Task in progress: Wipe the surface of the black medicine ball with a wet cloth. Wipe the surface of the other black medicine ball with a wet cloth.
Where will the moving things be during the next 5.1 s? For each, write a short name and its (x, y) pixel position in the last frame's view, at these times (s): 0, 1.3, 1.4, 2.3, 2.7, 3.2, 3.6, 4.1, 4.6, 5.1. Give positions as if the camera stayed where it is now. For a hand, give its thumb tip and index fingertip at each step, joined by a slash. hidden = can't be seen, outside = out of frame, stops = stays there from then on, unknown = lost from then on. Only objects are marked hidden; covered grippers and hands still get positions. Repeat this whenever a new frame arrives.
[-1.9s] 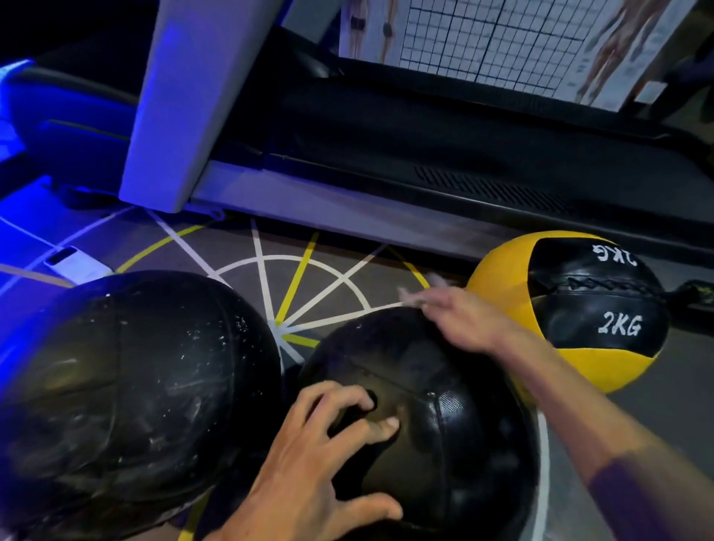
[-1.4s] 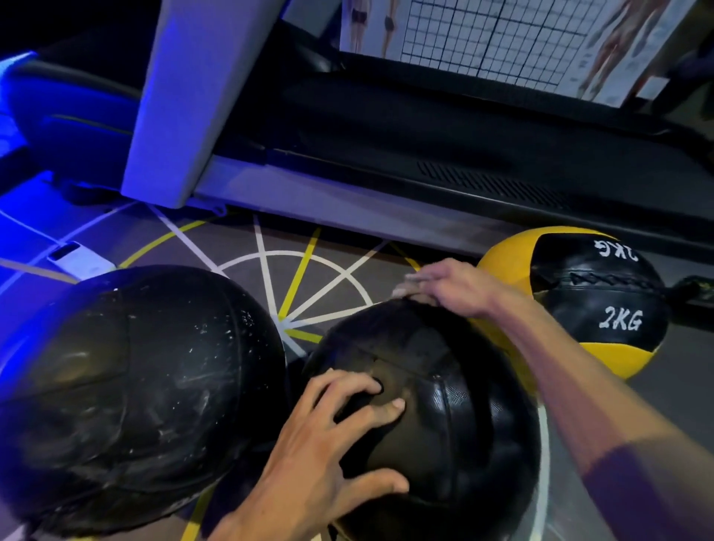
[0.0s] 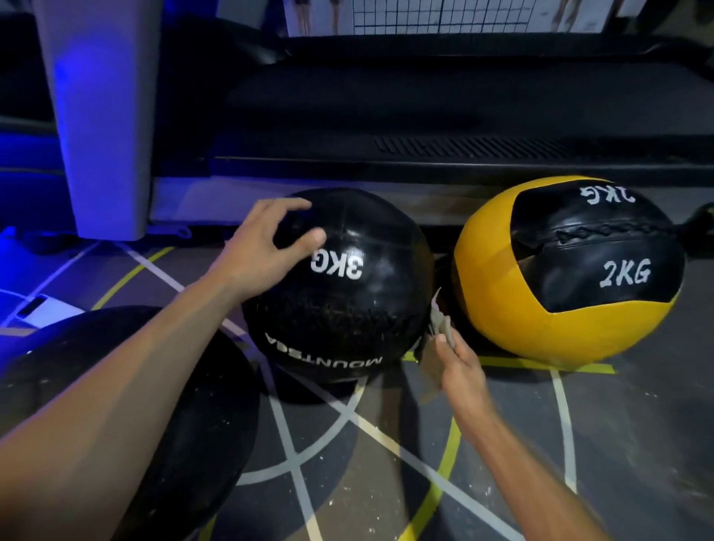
black 3KG medicine ball: (338, 284) (336, 268) (336, 268) (350, 271) (365, 271) (359, 278) (355, 285) stops
black 3KG medicine ball: (117, 429) (117, 429) (117, 429) (117, 429) (117, 429) (117, 429) (117, 429) (147, 457) (133, 535) outside
gray cloth: (437, 329) (356, 433) (384, 391) (410, 343) (434, 330) (418, 371) (369, 451) outside hidden outside
left hand: (319, 236)/(308, 204) (323, 221)/(277, 193) (324, 222)/(277, 194) (292, 245)/(267, 224) (315, 256)/(295, 221) (292, 286)/(264, 243) (211, 322)/(206, 274) outside/(83, 474) outside outside
right hand: (437, 334)/(442, 309) (382, 409)/(356, 414) (423, 372)/(401, 366) (429, 316)/(429, 299) (447, 309)/(453, 287) (438, 346)/(444, 318) (380, 418)/(377, 393) outside/(270, 526) unknown

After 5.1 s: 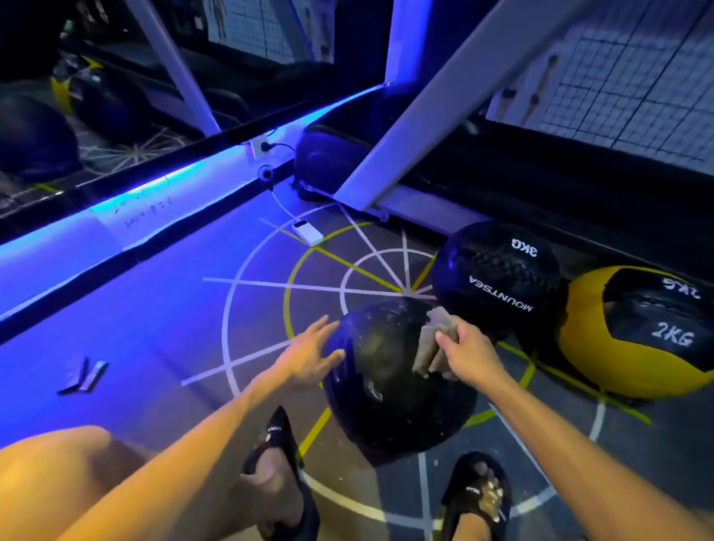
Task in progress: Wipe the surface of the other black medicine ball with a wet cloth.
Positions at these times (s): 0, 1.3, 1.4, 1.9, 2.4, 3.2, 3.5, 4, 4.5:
black 3KG medicine ball: (399, 379) (399, 470) (398, 467) (394, 419) (404, 420) (441, 476) (432, 480) (427, 502) (427, 504)
gray cloth: (435, 344) (487, 412) (486, 412) (503, 440) (488, 449) (519, 425) (549, 444) (544, 496) (521, 462)
left hand: (343, 352)/(338, 322) (327, 390)/(327, 412) (323, 385)/(325, 410) (349, 407)/(336, 395) (370, 410)/(358, 385) (409, 492)/(409, 429) (427, 462)/(418, 402) (423, 478)/(401, 411) (421, 483)/(402, 415)
right hand: (438, 332)/(432, 323) (491, 416)/(484, 400) (492, 414)/(481, 403) (507, 423)/(501, 428) (490, 428)/(485, 436) (525, 397)/(519, 411) (560, 438)/(556, 433) (543, 520)/(545, 492) (530, 512)/(535, 473)

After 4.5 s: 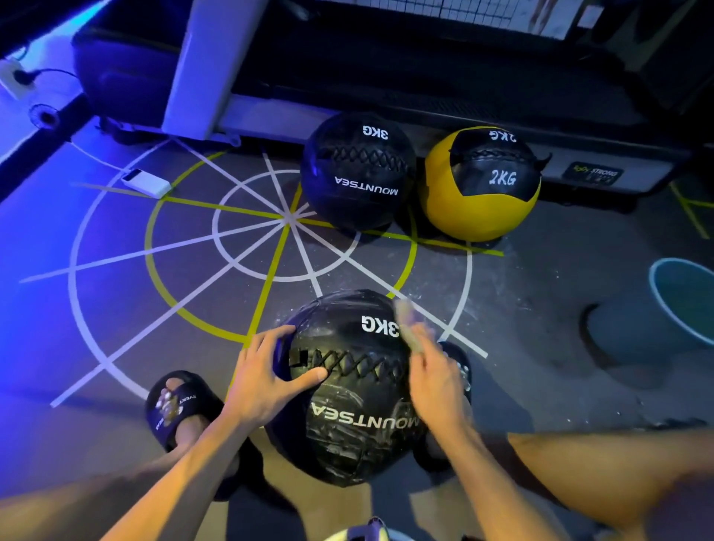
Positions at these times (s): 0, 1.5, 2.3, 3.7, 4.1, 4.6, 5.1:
black 3KG medicine ball: (348, 387) (368, 385) (367, 387) (365, 368) (365, 366) (360, 370) (369, 374)
gray cloth: (405, 319) (348, 312) (349, 350) (389, 326) (393, 328) (438, 351) (328, 320)
left hand: (322, 373)/(295, 326) (333, 354)/(309, 319) (322, 349)/(312, 321) (314, 322)/(310, 303) (310, 319)/(307, 301) (317, 317)/(310, 311) (331, 351)/(322, 344)
right hand: (418, 353)/(417, 322) (368, 332)/(357, 307) (378, 387)/(345, 370) (393, 365)/(382, 339) (394, 368)/(388, 335) (464, 337)/(452, 337) (340, 348)/(315, 351)

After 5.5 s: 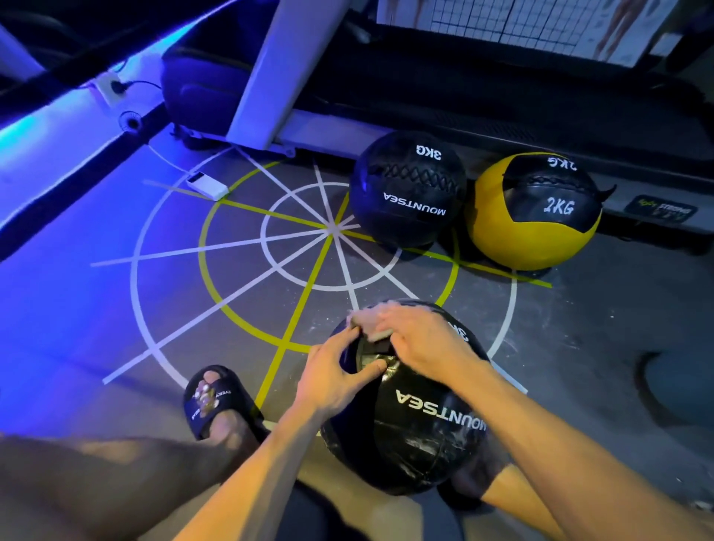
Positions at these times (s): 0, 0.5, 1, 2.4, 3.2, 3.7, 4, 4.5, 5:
black 3KG medicine ball: (405, 396) (402, 398) (407, 399) (399, 399) (404, 401) (412, 404) stops
gray cloth: (370, 320) (365, 335) (446, 305) (392, 334) (429, 374) (375, 332) (389, 332) (406, 330) (382, 345)
left hand: (382, 363)/(363, 335) (380, 366)/(369, 337) (377, 359)/(354, 327) (362, 356)/(347, 329) (375, 356)/(355, 329) (382, 373)/(368, 337) (394, 370)/(368, 330) (390, 370)/(354, 323) (399, 369)/(359, 320)
right hand: (393, 329)/(363, 318) (378, 349)/(357, 350) (465, 306)/(437, 300) (407, 357)/(385, 364) (440, 410)/(411, 414) (368, 355)/(333, 344) (392, 339)/(378, 341) (421, 323)/(409, 332) (394, 328)/(394, 337)

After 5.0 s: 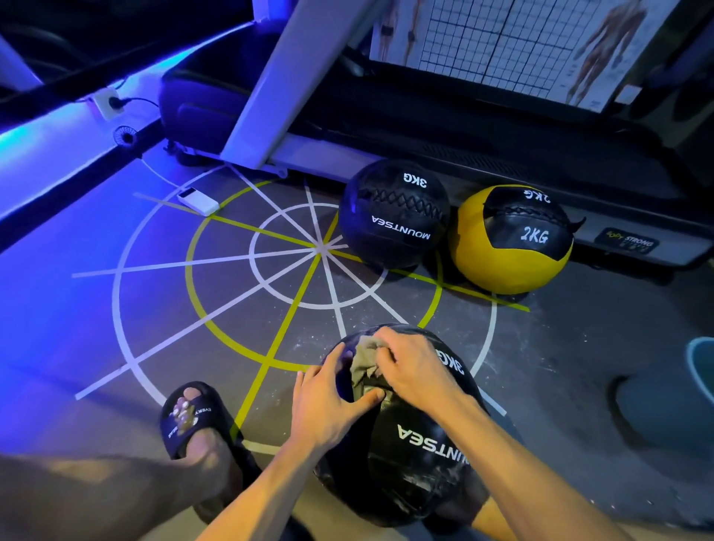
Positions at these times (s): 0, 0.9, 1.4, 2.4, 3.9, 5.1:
black 3KG medicine ball: (398, 424) (379, 401) (389, 399) (378, 412) stops
gray cloth: (367, 363) (492, 404) (370, 378) (442, 405) (472, 337) (388, 364)
left hand: (383, 387)/(346, 338) (357, 351)/(329, 320) (359, 368)/(337, 333) (336, 370)/(333, 342) (361, 392)/(330, 344) (357, 393)/(331, 347)
right hand: (379, 346)/(379, 354) (493, 386)/(497, 386) (352, 400)/(345, 362) (473, 409)/(465, 385) (475, 343)/(468, 354) (405, 385)/(384, 361)

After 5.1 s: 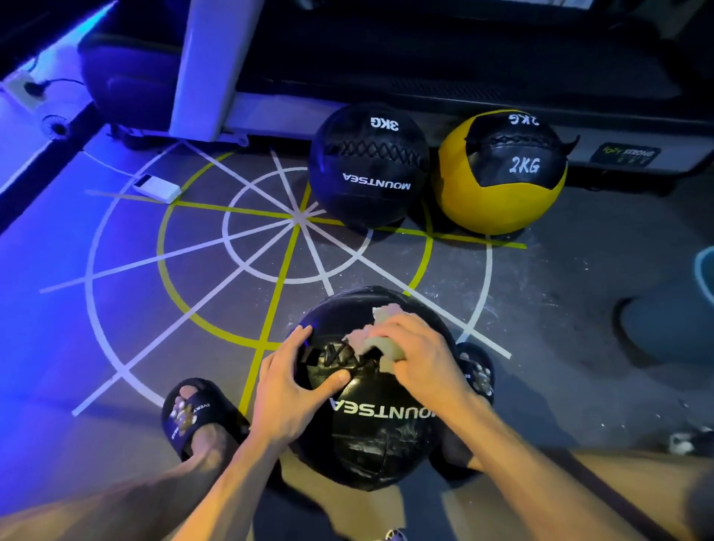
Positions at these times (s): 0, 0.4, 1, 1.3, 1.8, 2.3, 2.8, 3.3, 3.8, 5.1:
black 3KG medicine ball: (371, 387) (351, 382) (358, 370) (362, 366) (361, 369) (364, 368) (369, 365) (367, 366) (360, 370) (351, 400)
gray cloth: (377, 337) (451, 383) (416, 348) (425, 338) (400, 357) (446, 355) (432, 347) (448, 362) (409, 338) (358, 322)
left hand: (346, 375)/(313, 329) (310, 356)/(276, 306) (352, 352)/(338, 301) (366, 347)/(352, 297) (347, 335)/(342, 292) (341, 332)/(328, 301) (355, 324)/(340, 294) (348, 328)/(334, 299) (320, 340)/(307, 310) (379, 401)/(352, 344)
right hand: (398, 357)/(371, 336) (463, 396)/(458, 397) (406, 374)/(404, 341) (435, 374)/(426, 349) (432, 370)/(425, 348) (446, 371)/(450, 362) (441, 383)/(439, 341) (439, 401)/(436, 368) (412, 368)/(425, 336) (361, 352)/(345, 327)

